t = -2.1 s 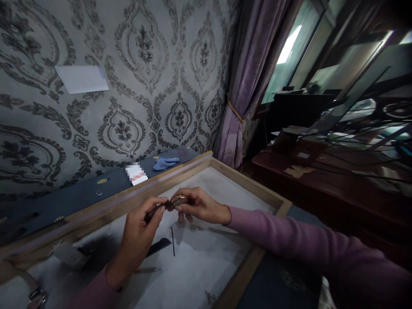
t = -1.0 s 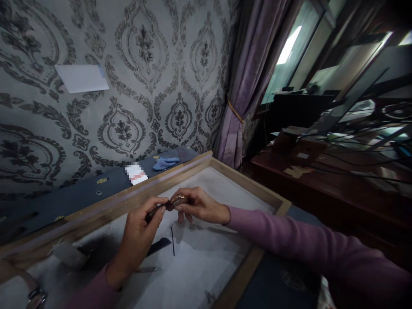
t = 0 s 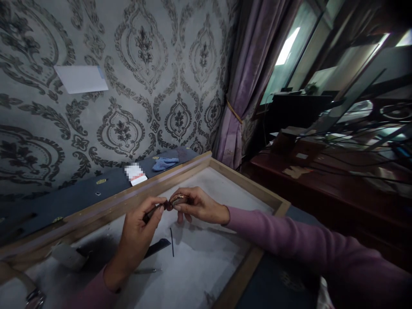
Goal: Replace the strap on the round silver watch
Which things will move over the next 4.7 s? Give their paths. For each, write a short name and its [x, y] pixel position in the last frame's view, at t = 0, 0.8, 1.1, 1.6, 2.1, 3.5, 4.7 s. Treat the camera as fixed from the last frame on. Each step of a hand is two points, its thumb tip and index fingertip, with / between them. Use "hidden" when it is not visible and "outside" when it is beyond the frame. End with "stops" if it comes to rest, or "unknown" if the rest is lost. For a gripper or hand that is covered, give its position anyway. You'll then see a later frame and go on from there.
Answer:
left hand: [163, 206]/[167, 203] [164, 207]/[169, 205] [163, 208]/[170, 205] [165, 209]/[170, 207] [168, 210]/[172, 210] [168, 210]/[168, 208] [168, 210]/[168, 210]
right hand: [174, 208]/[170, 207] [173, 210]/[170, 208] [174, 209]/[169, 208] [172, 209]/[171, 210] [170, 210]/[171, 209] [169, 209]/[174, 214] [169, 206]/[175, 215]

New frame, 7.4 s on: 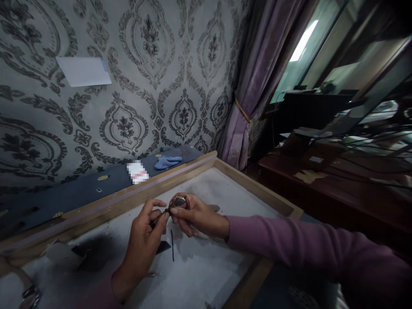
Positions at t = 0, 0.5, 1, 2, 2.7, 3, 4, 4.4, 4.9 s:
round silver watch case: [178, 203] [179, 203] [177, 201] [177, 202] [179, 201] [179, 201] [177, 207] [177, 214] [179, 227]
brown leather strap half with buckle: [159, 217] [160, 217] [160, 212] [159, 210] [159, 212] [160, 210] [161, 216] [159, 224] [161, 239]
left hand: [168, 211]/[167, 208] [169, 212]/[170, 205] [167, 209]/[169, 206] [165, 207]/[166, 205] [168, 208]/[167, 205] [171, 208]/[166, 208] [172, 218]/[168, 218] [173, 224]/[166, 225] [173, 238]/[168, 241]
right hand: [169, 210]/[175, 216] [170, 210]/[174, 214] [171, 201]/[169, 209] [173, 199]/[170, 206] [168, 212]/[172, 205] [169, 212]/[173, 205] [170, 202]/[172, 214] [170, 209]/[172, 220] [173, 224]/[173, 235]

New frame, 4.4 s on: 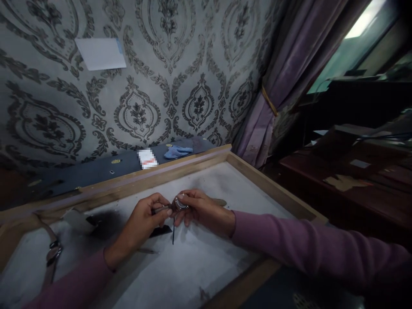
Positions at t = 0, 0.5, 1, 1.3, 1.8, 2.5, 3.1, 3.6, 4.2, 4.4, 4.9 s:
round silver watch case: [181, 202] [182, 214] [182, 216] [180, 217] [180, 219] [179, 220] [179, 221] [179, 223] [182, 219] [182, 217] [187, 200]
brown leather strap half with buckle: [163, 209] [163, 223] [162, 227] [161, 227] [160, 227] [160, 228] [160, 229] [162, 232] [160, 227] [161, 225] [166, 200]
left hand: [175, 211]/[170, 211] [175, 224]/[170, 225] [174, 226]/[168, 230] [173, 226]/[168, 228] [173, 225]/[168, 229] [170, 228]/[167, 230] [172, 227]/[168, 230] [172, 227]/[168, 232] [156, 199]/[161, 215] [149, 196]/[156, 212] [149, 212]/[147, 216]
right hand: [174, 196]/[175, 207] [175, 211]/[175, 221] [174, 214]/[174, 225] [173, 219]/[175, 224] [171, 223]/[172, 223] [171, 228]/[171, 226] [169, 230]/[171, 230] [169, 230]/[172, 233] [171, 225]/[173, 228] [172, 222]/[174, 225] [176, 202]/[179, 205]

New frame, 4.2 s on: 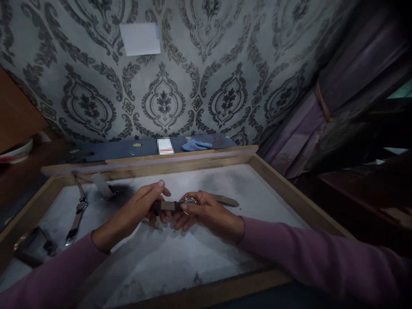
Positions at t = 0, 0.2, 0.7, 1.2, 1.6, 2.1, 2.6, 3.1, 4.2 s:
round silver watch case: [189, 203] [190, 201] [198, 188] [200, 190] [194, 199] [196, 207] [202, 216] [197, 221] [204, 221]
brown leather strap half with buckle: [167, 206] [169, 205] [176, 184] [177, 185] [173, 196] [175, 199] [177, 199] [185, 201] [195, 188]
left hand: [168, 180]/[170, 196] [162, 176]/[166, 193] [159, 192]/[157, 195] [172, 208]/[172, 214] [179, 198]/[173, 195] [178, 201]/[172, 199] [181, 199]/[175, 199] [189, 200]/[183, 199] [198, 231]/[204, 225]
right hand: [178, 206]/[179, 211] [180, 204]/[180, 208] [186, 188]/[189, 192] [186, 189]/[190, 192] [182, 199]/[184, 202] [187, 196]/[190, 206] [196, 209]/[196, 210] [190, 200]/[188, 204] [194, 196]/[196, 194]

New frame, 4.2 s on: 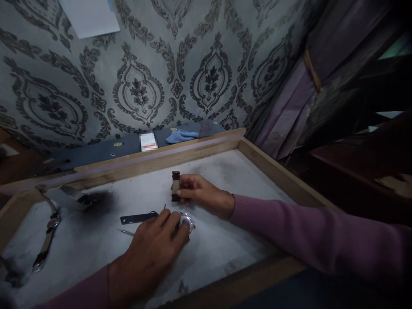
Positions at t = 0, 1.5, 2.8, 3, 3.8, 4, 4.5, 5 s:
round silver watch case: [186, 222] [180, 216] [180, 217] [178, 216] [175, 213] stops
left hand: [181, 234]/[188, 226] [173, 223]/[182, 218] [176, 224]/[182, 222] [173, 223]/[180, 221] [171, 218]/[177, 218] [171, 208]/[171, 207] [179, 200]/[174, 202] [177, 202]/[175, 204]
right hand: [175, 195]/[176, 193] [178, 198]/[176, 197] [176, 199]/[178, 198] [173, 199]/[177, 197] [170, 198]/[176, 197] [171, 197]/[175, 194] [171, 195]/[171, 190] [181, 224]/[178, 218]

